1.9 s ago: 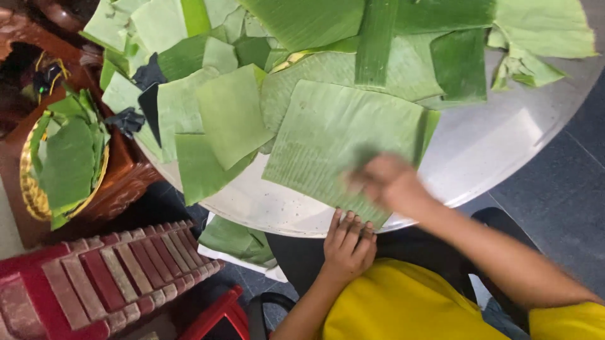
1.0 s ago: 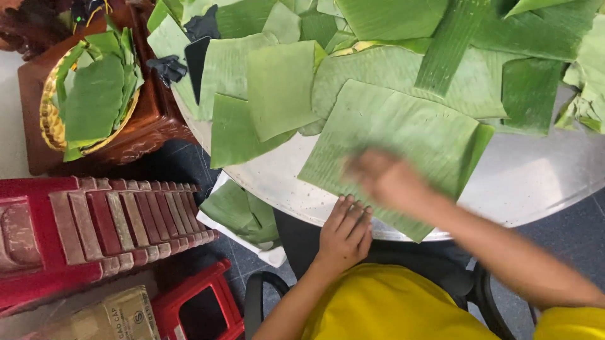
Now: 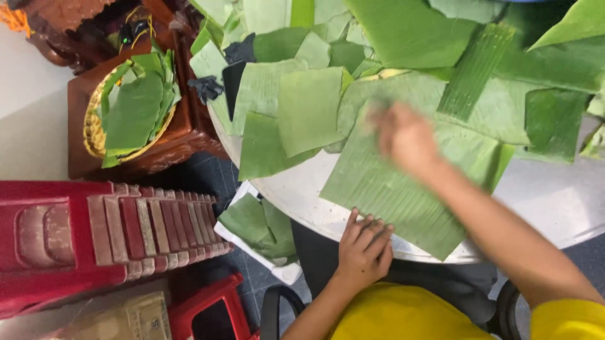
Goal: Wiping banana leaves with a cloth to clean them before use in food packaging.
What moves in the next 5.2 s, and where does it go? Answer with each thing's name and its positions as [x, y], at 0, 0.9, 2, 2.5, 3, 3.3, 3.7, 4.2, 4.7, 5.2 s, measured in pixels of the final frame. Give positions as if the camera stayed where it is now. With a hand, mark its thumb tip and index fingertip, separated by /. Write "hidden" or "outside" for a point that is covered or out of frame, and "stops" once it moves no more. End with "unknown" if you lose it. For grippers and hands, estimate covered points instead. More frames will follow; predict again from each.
beige cloth with green trim: [378, 113] [449, 265] [522, 194] [479, 167] [468, 155] [431, 174] [407, 135] [424, 123] [434, 121] [408, 154]
large square banana leaf: [416, 179] [427, 183] [412, 184] [400, 177] [418, 194] [433, 195] [437, 201] [436, 208] [433, 204] [440, 225]
left hand: [389, 241]/[392, 229] [347, 205]/[348, 189] [384, 245]/[381, 232] [382, 265]/[391, 258] [410, 279]/[409, 275] [404, 262]/[403, 250] [406, 265]/[406, 253] [379, 176]/[360, 149] [402, 145]/[387, 124] [379, 157]/[389, 133]
right hand: [387, 127]/[376, 128] [465, 272]/[441, 264] [521, 211]/[522, 184] [475, 185]/[463, 185] [478, 169]/[465, 157] [445, 165]/[430, 178] [425, 132]/[400, 139] [434, 132]/[428, 117] [441, 128]/[438, 112] [419, 159]/[411, 146]

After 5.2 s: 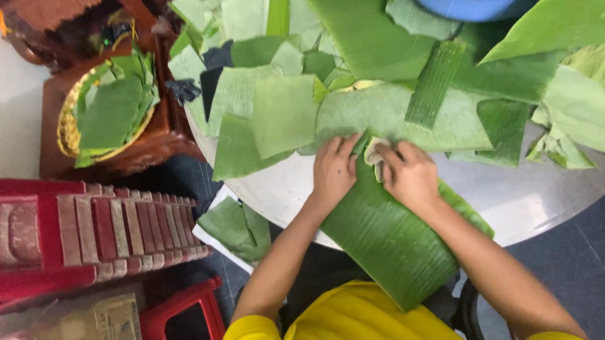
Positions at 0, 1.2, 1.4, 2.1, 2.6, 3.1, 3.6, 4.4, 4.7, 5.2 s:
beige cloth with green trim: [377, 155] [333, 171] [323, 144] [426, 266] [506, 185] [506, 185] [506, 185] [345, 228] [381, 152] [352, 139]
large square banana leaf: [405, 222] [401, 211] [390, 187] [389, 192] [235, 203] [232, 234] [236, 227] stops
oblong banana leaf with yellowed edge: [402, 115] [402, 115] [402, 115] [402, 115] [402, 115] [394, 125] [339, 177] [333, 175] [333, 184] [332, 181]
narrow dark banana leaf strip: [435, 84] [435, 84] [435, 84] [435, 84] [435, 84] [435, 84] [411, 133] [463, 135] stops
left hand: [350, 158]/[360, 134] [343, 254]/[344, 237] [317, 226]/[320, 209] [353, 260]/[366, 231] [183, 246]/[176, 243] [198, 262]/[178, 272] [347, 242]/[354, 228] [358, 254]/[356, 244] [356, 250]/[356, 242] [352, 248]/[353, 240]
right hand: [388, 160]/[381, 148] [342, 172]/[340, 169] [334, 158]/[329, 151] [454, 267]/[437, 268] [439, 170]/[433, 158] [367, 156]/[360, 158] [386, 186]/[380, 166] [364, 230]/[362, 229] [388, 163]/[394, 166] [355, 150]/[361, 151]

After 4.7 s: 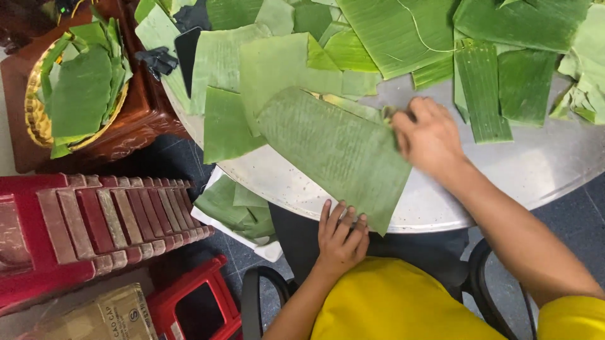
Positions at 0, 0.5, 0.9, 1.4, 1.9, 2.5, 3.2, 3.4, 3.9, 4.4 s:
beige cloth with green trim: [391, 116] [357, 103] [317, 110] [318, 168] [297, 107] [336, 175] [430, 169] [395, 197] [508, 143] [391, 144]
oblong banana leaf with yellowed edge: [338, 156] [337, 153] [334, 156] [363, 183] [360, 187] [363, 182] [361, 181] [362, 184] [377, 175] [406, 132]
pale banana leaf with folded corner: [282, 71] [282, 71] [282, 71] [282, 71] [281, 55] [288, 51] stops
left hand: [366, 225]/[367, 217] [363, 224]/[363, 216] [361, 225]/[362, 217] [343, 211]/[342, 205] [344, 210]/[342, 203] [345, 210]/[342, 204] [343, 221]/[350, 211] [372, 246]/[383, 229] [296, 147]/[291, 132] [346, 197]/[342, 197]
right hand: [397, 128]/[404, 132] [359, 116]/[367, 117] [325, 120]/[331, 119] [324, 162]/[325, 164] [302, 117]/[305, 115] [340, 179]/[340, 175] [445, 179]/[437, 193] [423, 205]/[414, 212] [523, 141]/[523, 136] [400, 156]/[401, 161]

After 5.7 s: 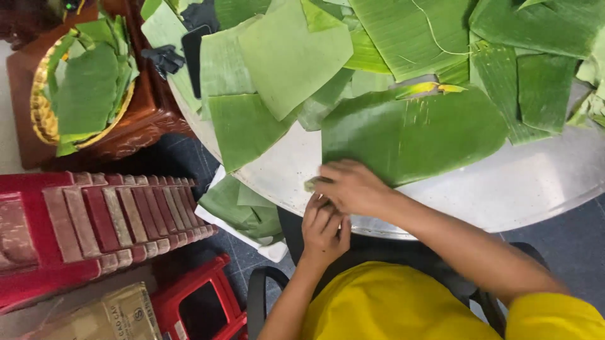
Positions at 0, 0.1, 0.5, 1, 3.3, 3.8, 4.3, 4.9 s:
beige cloth with green trim: [315, 184] [319, 153] [335, 164] [509, 120] [522, 143] stops
oblong banana leaf with yellowed edge: [413, 134] [412, 135] [412, 137] [425, 146] [248, 222] stops
pale tapered banana leaf: hidden hidden hidden hidden outside outside outside [456, 104]
left hand: [347, 215]/[346, 210] [346, 214]/[346, 209] [343, 187]/[317, 163] [367, 181]/[360, 170] unknown
right hand: [333, 185]/[331, 179] [331, 158]/[325, 152] [348, 169]/[351, 165] [521, 119]/[521, 120] outside outside unknown

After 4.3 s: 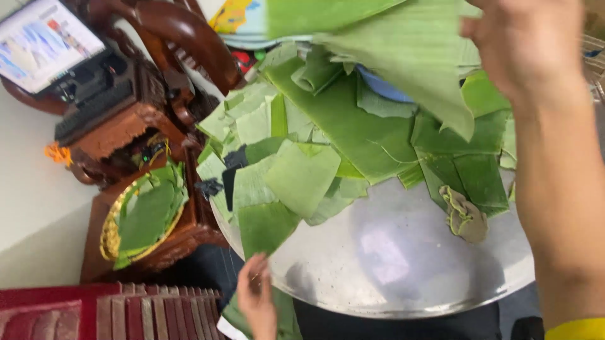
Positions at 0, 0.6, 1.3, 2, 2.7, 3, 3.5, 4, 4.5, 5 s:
pale tapered banana leaf: [459, 111] [413, 192] [394, 219] [394, 231] [390, 226] [391, 228] [463, 195] [455, 104] [449, 27] [434, 28]
small pale rectangular banana leaf piece: hidden [383, 224] [353, 234] [322, 244] [326, 242] [326, 241] [330, 245] [340, 246] [246, 123] [263, 135]
left hand: [266, 274]/[256, 257] [427, 287]/[391, 240] [377, 260]/[368, 225] [352, 254]/[356, 232] [353, 249]/[355, 227] [353, 249]/[356, 227] [318, 248]/[305, 231] [306, 253]/[289, 232] [247, 149]/[241, 136] [306, 224]/[304, 209]

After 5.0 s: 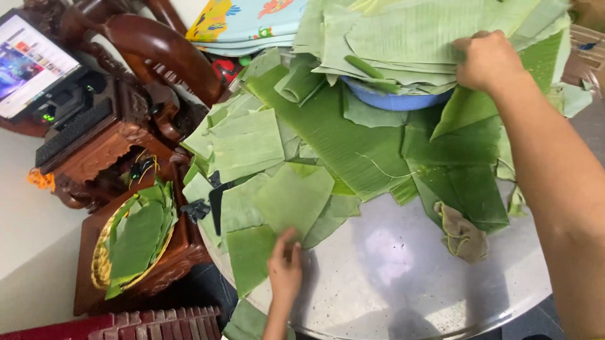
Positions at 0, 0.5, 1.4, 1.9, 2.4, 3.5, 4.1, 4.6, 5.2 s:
beige cloth with green trim: [462, 232] [462, 232] [462, 232] [462, 232] [454, 223] [350, 290] [357, 284] [336, 287] [326, 211]
pale tapered banana leaf: [416, 33] [409, 23] [368, 19] [346, 208] [337, 253] [342, 252] [341, 249] [352, 259] [354, 269]
broad light green banana leaf: [402, 66] [402, 66] [368, 48] [375, 236] [395, 235] stops
left hand: [296, 245]/[293, 229] [314, 267]/[316, 257] [316, 264]/[320, 255] [294, 273]/[293, 265] [373, 319]/[367, 304] [389, 333]/[386, 322] [341, 278]/[330, 251] [377, 323]/[375, 308] [371, 323]/[374, 308]
right hand: [461, 67]/[458, 45] [462, 39]/[460, 36] [423, 30]/[418, 25] [398, 280]/[383, 273] [446, 229]/[440, 204] [357, 283]/[360, 282] [361, 286]/[358, 289] [349, 278]/[346, 279] [335, 221]/[329, 226]

